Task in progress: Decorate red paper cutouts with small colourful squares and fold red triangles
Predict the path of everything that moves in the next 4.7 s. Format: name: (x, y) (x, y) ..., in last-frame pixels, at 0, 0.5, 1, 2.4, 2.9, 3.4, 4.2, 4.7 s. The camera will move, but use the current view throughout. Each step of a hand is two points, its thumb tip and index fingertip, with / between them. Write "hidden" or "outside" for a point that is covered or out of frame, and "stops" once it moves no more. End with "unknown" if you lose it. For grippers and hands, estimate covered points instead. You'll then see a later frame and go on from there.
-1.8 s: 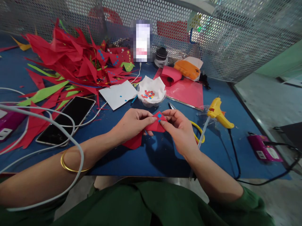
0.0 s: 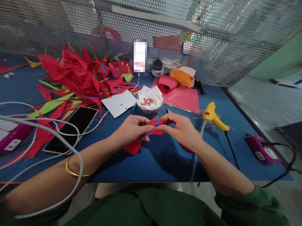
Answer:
yellow hot glue gun: (212, 116) (212, 116) (212, 116) (212, 116) (211, 115) (203, 124) (184, 147) (181, 146)
right hand: (157, 125)/(159, 124) (177, 110)/(173, 109) (178, 110)/(176, 115) (217, 114)/(220, 101) (216, 124)/(213, 118) unknown

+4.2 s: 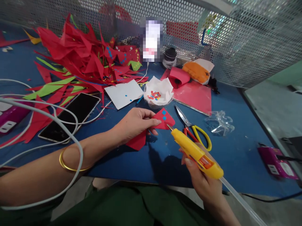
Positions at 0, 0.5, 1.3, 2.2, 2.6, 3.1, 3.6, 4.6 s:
yellow hot glue gun: (196, 154) (192, 152) (191, 151) (190, 151) (191, 152) (191, 151) (191, 151) (237, 115)
right hand: (184, 157)/(183, 154) (179, 153)/(179, 150) (178, 153)/(181, 154) (178, 153)/(183, 157) (178, 153)/(183, 157) (178, 153)/(183, 156) (180, 153)/(184, 155) (222, 120)/(231, 119)

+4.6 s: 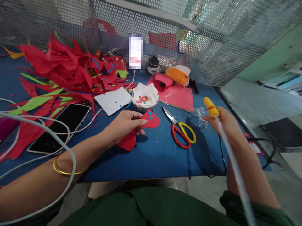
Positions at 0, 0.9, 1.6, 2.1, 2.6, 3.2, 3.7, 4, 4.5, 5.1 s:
red paper cutout with blue squares: (146, 121) (149, 126) (134, 128) (134, 128) (133, 126) (143, 128) (142, 127) (142, 127) (142, 128) (141, 123)
yellow hot glue gun: (212, 109) (205, 113) stops
left hand: (150, 122)/(148, 125) (152, 127)/(151, 129) (150, 116)/(148, 117) (145, 110)/(138, 123) (137, 124)/(131, 122) (143, 123)/(146, 126) (141, 122)/(144, 126) (141, 122)/(145, 126) (142, 123)/(145, 127) (142, 117)/(144, 121)
right hand: (202, 115)/(208, 113) (159, 131)/(156, 130) (156, 118)/(162, 125) (157, 118)/(159, 125) (164, 113)/(162, 110) (150, 97)/(148, 100) (145, 100)/(147, 103) (144, 100)/(148, 103) (146, 100)/(147, 104) (152, 90)/(152, 94)

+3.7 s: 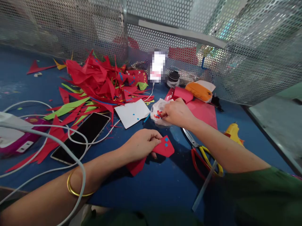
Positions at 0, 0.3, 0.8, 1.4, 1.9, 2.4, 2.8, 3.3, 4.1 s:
red paper cutout with blue squares: (160, 147) (161, 147) (160, 148) (161, 143) (162, 139) (170, 139) (173, 141) (169, 144) (170, 144)
small blue square: hidden hidden hidden (175, 110) (184, 141) (186, 143) (187, 142) (177, 151) hidden
left hand: (160, 141)/(163, 147) (160, 142)/(164, 147) (161, 143)/(164, 147) (162, 137)/(164, 142) (165, 133)/(168, 135) (174, 145)/(170, 125) (172, 148)/(168, 144) (176, 153)/(174, 152) (175, 152)/(174, 155)
right hand: (164, 114)/(165, 118) (164, 115)/(166, 118) (165, 115)/(165, 119) (177, 109)/(176, 112) (184, 143)/(183, 148) (188, 143)/(186, 146) (190, 141)/(187, 144) (185, 149)/(178, 152) (180, 148)/(179, 151)

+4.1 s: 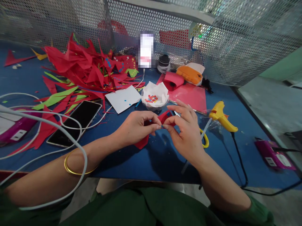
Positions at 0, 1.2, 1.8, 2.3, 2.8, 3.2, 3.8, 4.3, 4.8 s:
red paper cutout with blue squares: (158, 121) (155, 122) (154, 123) (154, 123) (157, 121) (156, 123) (156, 116) (154, 111) (154, 117)
small blue square: hidden (163, 123) (162, 124) (162, 125) (165, 122) (162, 123) (165, 119) (164, 113) (163, 119)
left hand: (161, 126)/(161, 129) (163, 126)/(162, 126) (163, 126)/(161, 127) (163, 127)/(162, 127) (159, 118)/(158, 124) (159, 120)/(156, 126) (158, 112)/(155, 118) (155, 109)/(152, 114) (154, 113)/(151, 120)
right hand: (166, 123)/(166, 126) (168, 121)/(167, 125) (166, 122)/(166, 127) (163, 124)/(167, 118) (167, 119)/(169, 114) (162, 121)/(164, 116) (164, 119)/(164, 113) (182, 111)/(178, 105) (177, 112)/(178, 117)

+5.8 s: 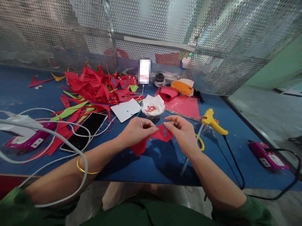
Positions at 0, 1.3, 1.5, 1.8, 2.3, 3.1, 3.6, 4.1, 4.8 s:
red paper cutout with blue squares: (157, 133) (157, 133) (157, 135) (157, 134) (161, 118) (160, 116) (158, 115) (150, 105) (149, 117)
small blue square: (165, 135) (164, 134) (165, 137) (165, 136) (177, 126) (173, 125) (170, 122) (163, 112) (162, 128)
left hand: (159, 129)/(156, 134) (158, 128)/(155, 135) (159, 131)/(157, 136) (158, 130)/(156, 136) (142, 102)/(143, 101) (148, 110)/(147, 111) (144, 110)/(145, 111) (137, 102)/(136, 103) (138, 110)/(139, 111)
right hand: (164, 122)/(166, 119) (165, 122)/(166, 118) (162, 126)/(164, 122) (171, 116)/(168, 117) (177, 114)/(178, 112) (176, 115)/(177, 114) (199, 108)/(198, 112) (189, 131)/(188, 140) (216, 129)/(211, 122)

